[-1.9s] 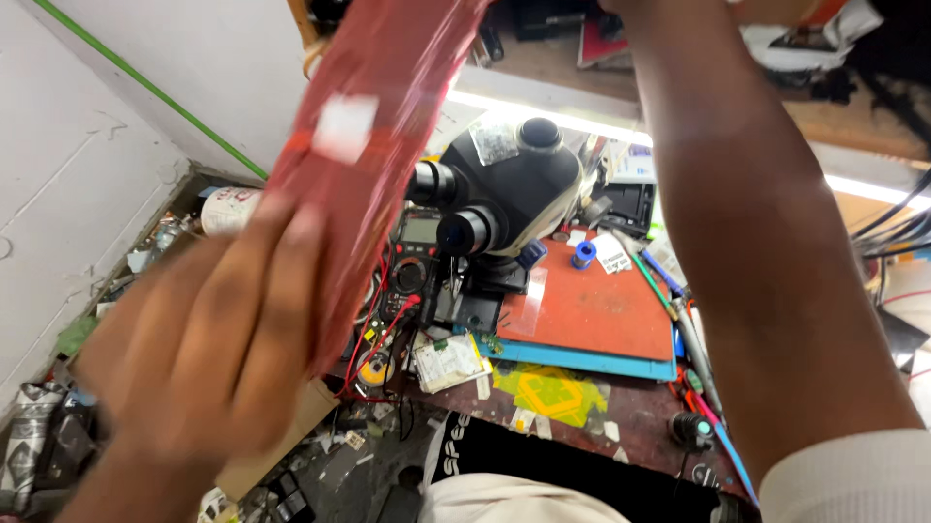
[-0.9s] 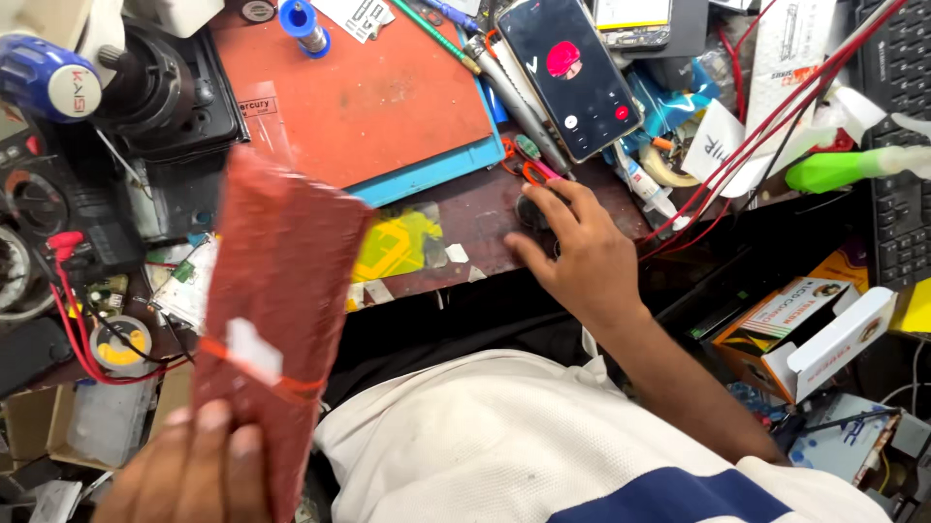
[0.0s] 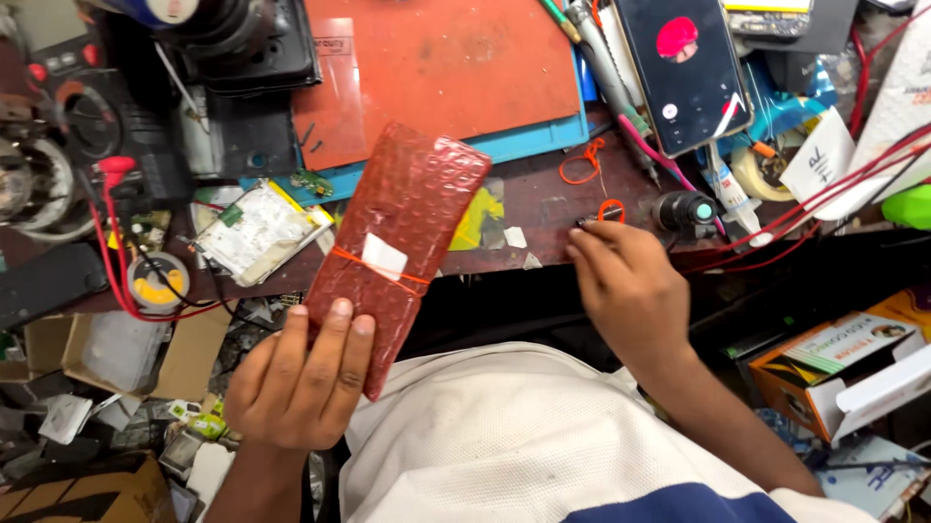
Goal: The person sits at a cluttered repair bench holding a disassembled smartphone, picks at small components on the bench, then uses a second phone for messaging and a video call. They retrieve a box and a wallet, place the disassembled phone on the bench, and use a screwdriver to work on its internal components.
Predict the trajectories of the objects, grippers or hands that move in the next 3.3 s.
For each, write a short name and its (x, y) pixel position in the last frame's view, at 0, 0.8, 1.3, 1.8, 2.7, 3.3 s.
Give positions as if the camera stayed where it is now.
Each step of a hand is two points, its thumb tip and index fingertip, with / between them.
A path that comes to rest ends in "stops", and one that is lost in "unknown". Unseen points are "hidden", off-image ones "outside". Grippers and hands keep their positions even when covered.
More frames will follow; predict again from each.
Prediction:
red bubble-wrap pouch: (396, 254) (477, 252) (526, 264) (563, 314) (617, 301) (677, 303)
orange rubber band: (378, 270) (460, 270) (530, 287) (565, 365) (521, 393) (429, 288)
left hand: (351, 333)/(362, 308) (487, 348)/(497, 322) (500, 311)/(487, 285) (542, 389)/(524, 360) (523, 405)/(470, 422) (459, 285)/(446, 283)
right hand: (575, 249)/(579, 231) (519, 275)/(492, 238) (558, 284)/(542, 232) (560, 301)/(547, 273) (661, 291)/(640, 278) (653, 334)/(694, 296)

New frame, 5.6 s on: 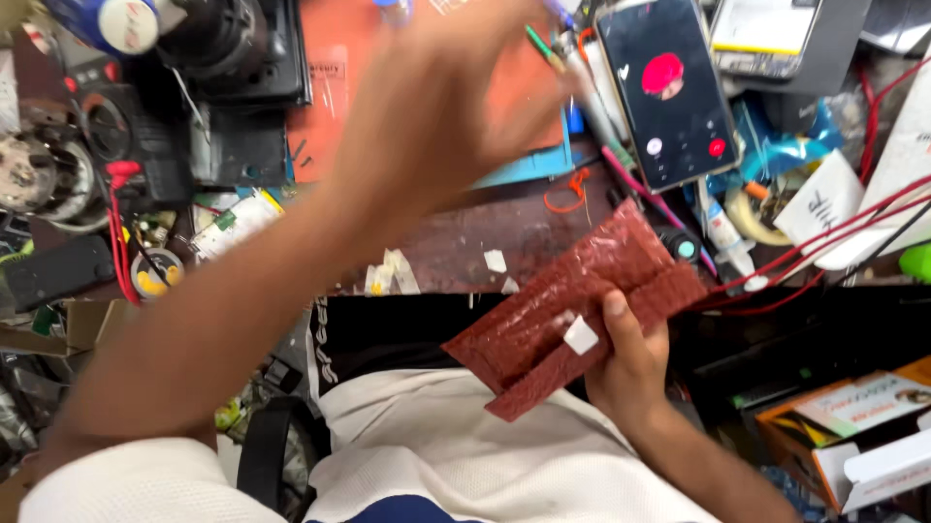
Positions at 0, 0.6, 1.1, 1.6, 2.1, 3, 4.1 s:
red bubble-wrap pouch: (579, 308) (461, 261) (441, 284) (444, 278) (414, 274) (402, 268) (454, 303)
disassembled smartphone: hidden hidden hidden hidden hidden (425, 293) (672, 284)
right hand: (617, 300)/(611, 267) (482, 387)/(472, 377) (487, 319)/(490, 287) (483, 306)/(477, 271) (461, 298)/(451, 274) (431, 296)/(437, 275) (656, 302)/(664, 294)

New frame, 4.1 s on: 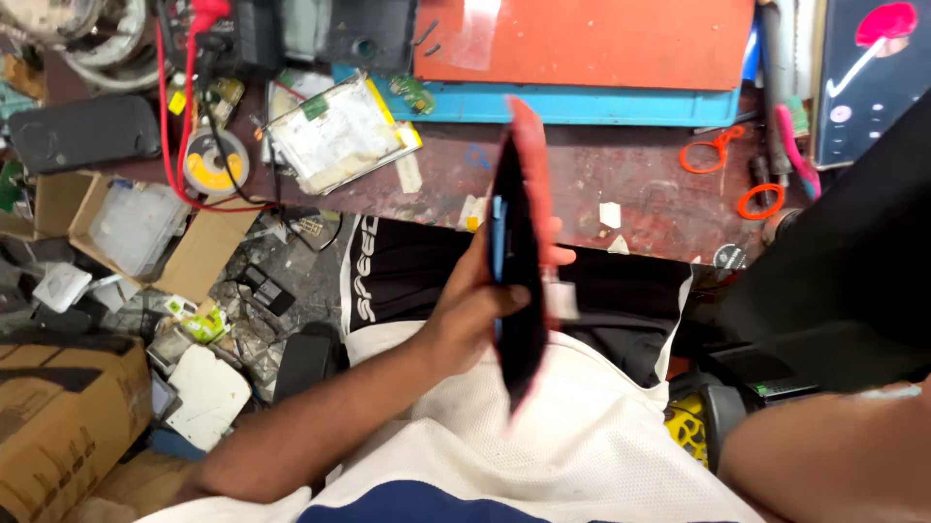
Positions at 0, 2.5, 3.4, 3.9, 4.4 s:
red bubble-wrap pouch: (524, 254) hidden outside stops
disassembled smartphone: (829, 276) (571, 241) (421, 232) (424, 234) (405, 236)
white phone battery with yellow edges: hidden (590, 238) (441, 229) (446, 232) (432, 227)
left hand: (518, 298)/(528, 201) (611, 164)/(610, 22) (399, 244)/(408, 204) (389, 243)/(400, 205) (287, 243)/(351, 213)
right hand: (797, 292)/(819, 285) (549, 267)/(550, 264) (929, 281)/(925, 280) outside outside

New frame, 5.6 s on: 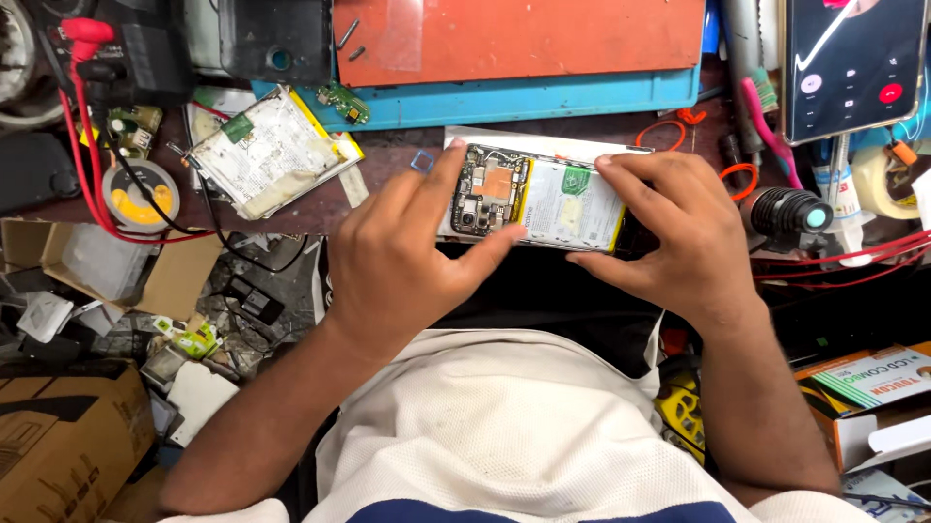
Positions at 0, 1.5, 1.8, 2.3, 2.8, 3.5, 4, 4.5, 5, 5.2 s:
disassembled smartphone: (550, 200) (554, 205) (556, 199) (547, 197) (547, 198) (505, 199) (504, 190) (512, 186) stops
white phone battery with yellow edges: (570, 206) hidden hidden hidden hidden outside stops
left hand: (516, 240)/(463, 142) (517, 263)/(502, 136) (522, 268)/(499, 163) (517, 244)/(504, 223) (506, 226)/(492, 218) (458, 193)/(452, 204) (460, 187)/(465, 200) (457, 169)/(449, 175) (481, 175)/(444, 165) (481, 170)/(448, 165)

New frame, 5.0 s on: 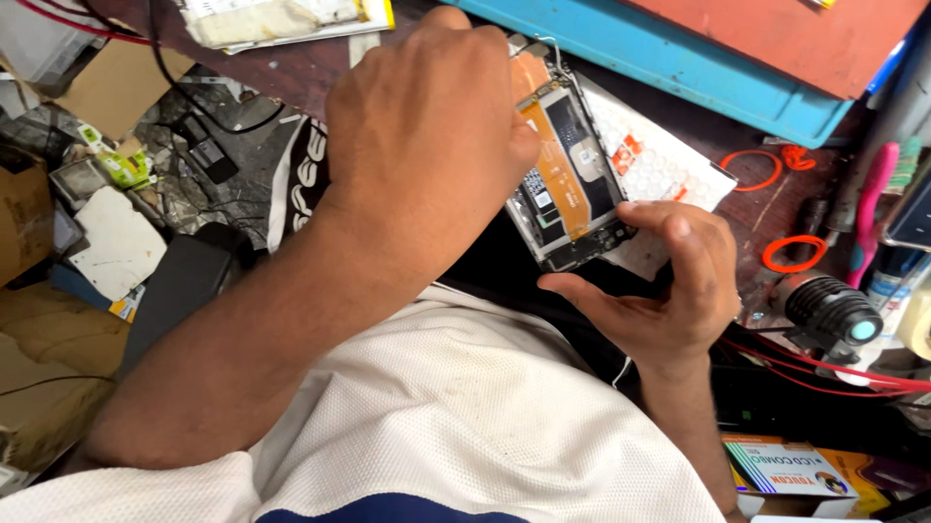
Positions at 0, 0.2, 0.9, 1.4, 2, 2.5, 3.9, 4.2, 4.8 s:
disassembled smartphone: (550, 157) (550, 152) (536, 151) (553, 166) (496, 149) (453, 134) (527, 155) (528, 154) (539, 162)
left hand: (513, 124)/(478, 92) (516, 118)/(481, 95) (471, 173)/(459, 174) (511, 188)/(505, 184) (421, 169)/(420, 160) (373, 150)/(377, 145) (499, 228)/(508, 216) (496, 230)/(511, 212) (559, 129)/(540, 135)
right hand: (539, 277)/(681, 216) (543, 275)/(683, 212) (537, 277)/(672, 217) (539, 270)/(665, 210) (515, 260)/(601, 209) (495, 249)/(557, 197) (568, 243)/(659, 194) (561, 259)/(558, 222) (549, 253)/(545, 221)

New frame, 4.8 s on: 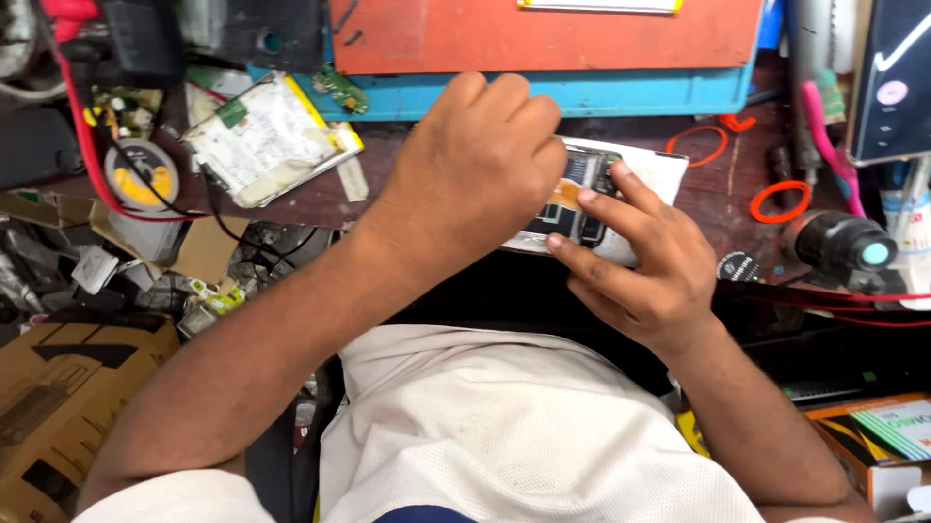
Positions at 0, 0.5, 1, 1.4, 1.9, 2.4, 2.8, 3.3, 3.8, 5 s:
disassembled smartphone: (531, 193) (506, 183) (493, 180) (481, 177) (486, 185) (496, 190) (515, 187) (518, 188) (521, 188) (505, 189)
long metal tweezers: hidden hidden hidden hidden (878, 176) (918, 203) (830, 225) (719, 253) (723, 258) (708, 177)
left hand: (535, 162)/(520, 172) (524, 170)/(508, 172) (522, 160)/(511, 162) (517, 230)/(509, 157) (535, 259)/(516, 226) (544, 255)/(524, 246) (553, 242)/(522, 259) (534, 260)/(532, 254) (535, 261)/(533, 254) (560, 192)/(546, 185)
right hand: (574, 267)/(554, 241) (560, 262)/(540, 240) (554, 261)/(534, 240) (607, 274)/(610, 257) (874, 197)/(915, 169) (928, 264)/outside outside (661, 227)/(674, 208) (663, 216)/(680, 199) (662, 159)/(652, 155)

